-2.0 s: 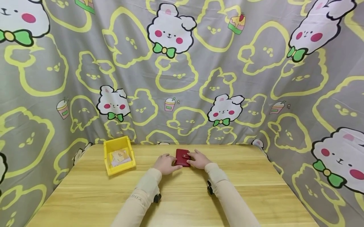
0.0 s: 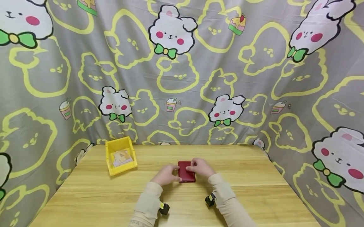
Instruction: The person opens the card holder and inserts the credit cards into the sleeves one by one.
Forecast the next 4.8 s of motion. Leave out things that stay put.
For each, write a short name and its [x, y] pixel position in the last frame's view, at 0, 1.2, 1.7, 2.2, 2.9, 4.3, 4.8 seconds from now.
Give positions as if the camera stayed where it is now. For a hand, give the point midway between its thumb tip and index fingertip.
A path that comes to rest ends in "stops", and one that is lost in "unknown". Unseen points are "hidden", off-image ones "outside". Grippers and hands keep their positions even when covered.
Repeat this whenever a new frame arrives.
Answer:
left hand: [181, 175] [181, 177] [180, 178] [181, 177] [183, 174] [188, 171] [179, 169]
right hand: [190, 170] [188, 171] [191, 169] [203, 167] [205, 173] stops

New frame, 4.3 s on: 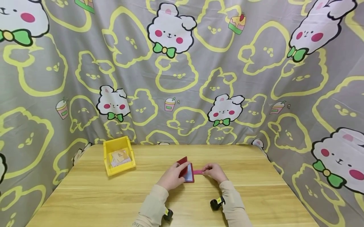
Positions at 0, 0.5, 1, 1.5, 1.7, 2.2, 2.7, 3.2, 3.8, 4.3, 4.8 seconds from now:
red card holder: [185, 171] [183, 172] [178, 172] stops
left hand: [187, 171] [177, 169] [163, 174] [161, 177] [161, 176] [160, 168] [142, 150] [123, 141] [117, 147] [119, 147] [120, 149]

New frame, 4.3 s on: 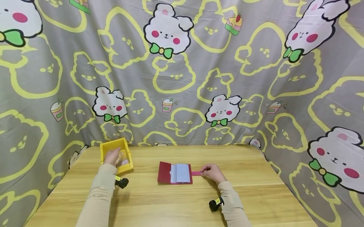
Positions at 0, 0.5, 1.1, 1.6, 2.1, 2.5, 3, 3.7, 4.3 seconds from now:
orange and cream credit card: [121, 156] [122, 157] [122, 158] [121, 157] [122, 157] [122, 157] [122, 157] [124, 149] [125, 141]

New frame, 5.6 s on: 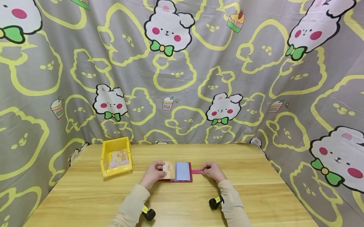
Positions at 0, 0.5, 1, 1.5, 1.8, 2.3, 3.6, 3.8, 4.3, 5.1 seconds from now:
orange and cream credit card: [168, 170] [169, 171] [170, 171] [172, 171] [174, 171] [178, 171] [182, 170] [182, 170] [182, 168] [176, 167]
left hand: [166, 171] [166, 172] [167, 172] [169, 171] [171, 172] [175, 175] [176, 180] [177, 181] [180, 181] [176, 179]

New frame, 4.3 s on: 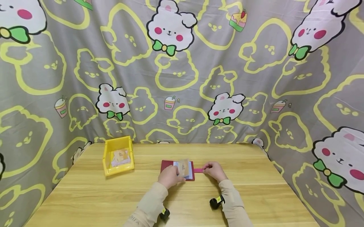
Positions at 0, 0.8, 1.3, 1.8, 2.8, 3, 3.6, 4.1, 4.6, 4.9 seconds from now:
orange and cream credit card: [183, 168] [178, 166] [169, 170] stops
left hand: [181, 181] [177, 178] [164, 175] [155, 165] [118, 143] [117, 145] [119, 147] stops

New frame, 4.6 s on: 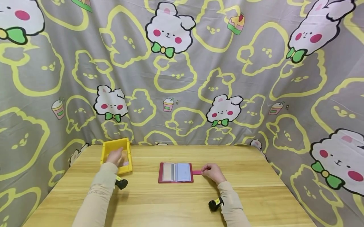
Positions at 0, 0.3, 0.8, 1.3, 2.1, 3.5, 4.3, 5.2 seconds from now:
orange and cream credit card: [124, 156] [123, 156] [122, 157] [122, 156] [122, 156] [134, 146] [168, 163] [180, 165]
left hand: [118, 150] [118, 149] [115, 149] [117, 152] [116, 155] [128, 147] [162, 164] [174, 165]
right hand: [202, 174] [202, 174] [202, 174] [203, 174] [202, 174] [202, 174] [203, 169] [186, 165]

